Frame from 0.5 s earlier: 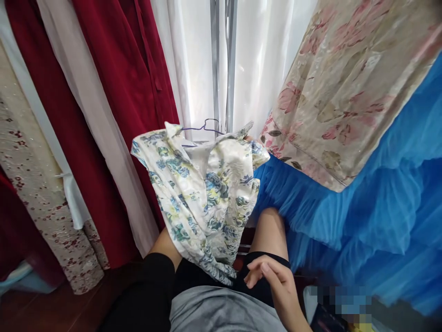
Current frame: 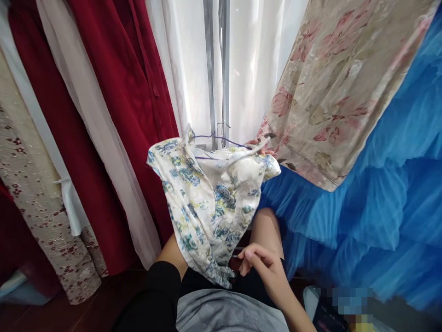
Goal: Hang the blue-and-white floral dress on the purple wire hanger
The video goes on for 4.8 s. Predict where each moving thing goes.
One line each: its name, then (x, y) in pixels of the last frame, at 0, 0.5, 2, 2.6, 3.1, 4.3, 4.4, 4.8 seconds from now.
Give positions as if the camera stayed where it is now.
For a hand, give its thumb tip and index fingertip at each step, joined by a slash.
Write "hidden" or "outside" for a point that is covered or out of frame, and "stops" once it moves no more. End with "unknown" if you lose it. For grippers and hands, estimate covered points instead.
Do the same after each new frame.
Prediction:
blue-and-white floral dress: (207, 206) (212, 210) (218, 198) (218, 208) (216, 196) (236, 247) (241, 246) (258, 218)
right hand: (246, 251)/(239, 263) (230, 214)/(229, 222) (222, 156)/(222, 163) (215, 170)/(218, 177) (218, 181)/(220, 188) (237, 226)/(237, 232) (241, 227)/(241, 232) (274, 176)/(275, 179)

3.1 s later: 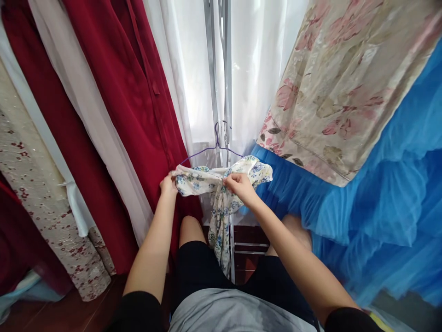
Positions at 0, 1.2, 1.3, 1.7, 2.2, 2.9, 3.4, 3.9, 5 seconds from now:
blue-and-white floral dress: (221, 194) (244, 246) (249, 245) (265, 215) (222, 215) (227, 198) (226, 204) (229, 199) (216, 209)
purple wire hanger: (218, 157) (218, 157) (218, 157) (218, 157) (218, 157) (218, 157) (218, 157) (200, 154) (237, 156)
left hand: (174, 170)/(173, 171) (242, 217)/(238, 201) (247, 221)/(235, 197) (234, 230)/(229, 242) (191, 202)/(194, 207) (179, 175)/(182, 174) (190, 157)/(188, 156) (192, 151)/(193, 152) unknown
right hand: (223, 179)/(225, 186) (244, 225)/(244, 230) (249, 225)/(249, 230) (281, 172)/(282, 175) (237, 162)/(239, 162) (242, 158)/(242, 162) (252, 160)/(251, 166) (243, 139)/(241, 151) (269, 184)/(277, 167)

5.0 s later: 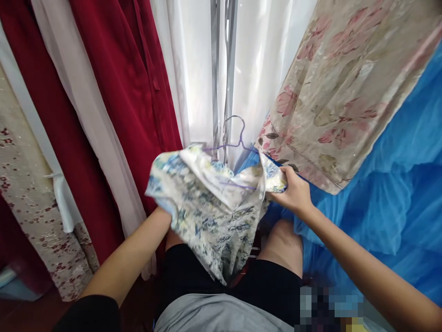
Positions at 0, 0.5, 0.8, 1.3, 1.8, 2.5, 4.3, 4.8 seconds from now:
blue-and-white floral dress: (211, 210) (212, 206) (224, 216) (219, 217) (230, 198) (224, 197) (232, 245) (242, 232)
purple wire hanger: (235, 159) (223, 158) (227, 161) stops
right hand: (265, 188)/(273, 171) (260, 183)/(263, 163) (269, 208)/(282, 198) (234, 217)/(236, 228) (233, 223)/(239, 234) (238, 154)/(237, 160) (247, 210)/(227, 223) (251, 210)/(248, 208)

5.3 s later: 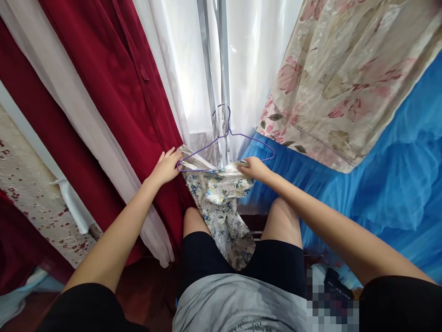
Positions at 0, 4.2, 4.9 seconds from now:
blue-and-white floral dress: (221, 203) hidden (217, 193)
right hand: (239, 167)/(243, 171) (263, 272)/(250, 240) (244, 225)/(243, 232)

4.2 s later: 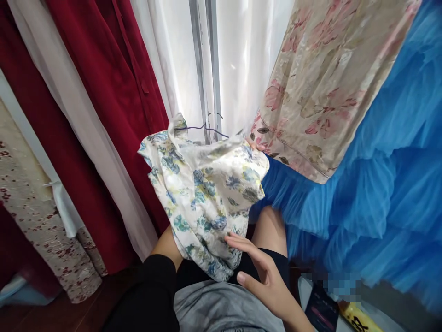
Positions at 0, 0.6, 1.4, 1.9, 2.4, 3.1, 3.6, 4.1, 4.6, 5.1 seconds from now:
blue-and-white floral dress: hidden (206, 199) (205, 205) (212, 204) (212, 196) (217, 200) (214, 200) (221, 201) (223, 200) (225, 215)
right hand: (238, 273)/(229, 243) (228, 230)/(227, 237) (225, 209)/(231, 218) (215, 191)/(221, 200) (212, 155)/(215, 158) (216, 163)/(220, 170) (211, 193)/(217, 197) (230, 203)/(236, 206) (224, 210)/(229, 213) (214, 240)/(213, 225)

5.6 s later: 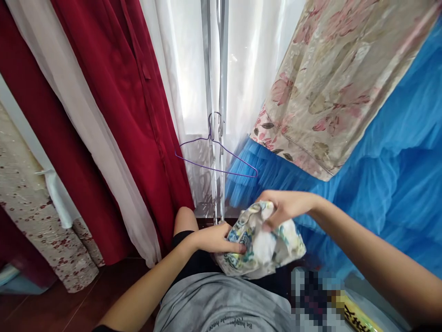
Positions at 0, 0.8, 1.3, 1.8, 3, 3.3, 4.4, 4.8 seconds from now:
blue-and-white floral dress: (261, 242) (226, 198) (219, 191) (216, 197) (219, 191) (219, 193) (218, 196) (220, 200)
purple wire hanger: (215, 155) (215, 155) (215, 155) (215, 155) (202, 135) (207, 139) (219, 149) (223, 151)
left hand: (243, 252)/(242, 249) (192, 197)/(192, 199) (171, 151)/(176, 152) (185, 145)/(180, 152) (185, 142)/(180, 149) unknown
right hand: (270, 234)/(264, 229) (234, 148)/(246, 152) (237, 151)/(241, 155) (259, 159)/(258, 166) (215, 135)/(220, 141) (206, 187)/(202, 186) (255, 152)/(254, 160) (280, 207)/(273, 206)

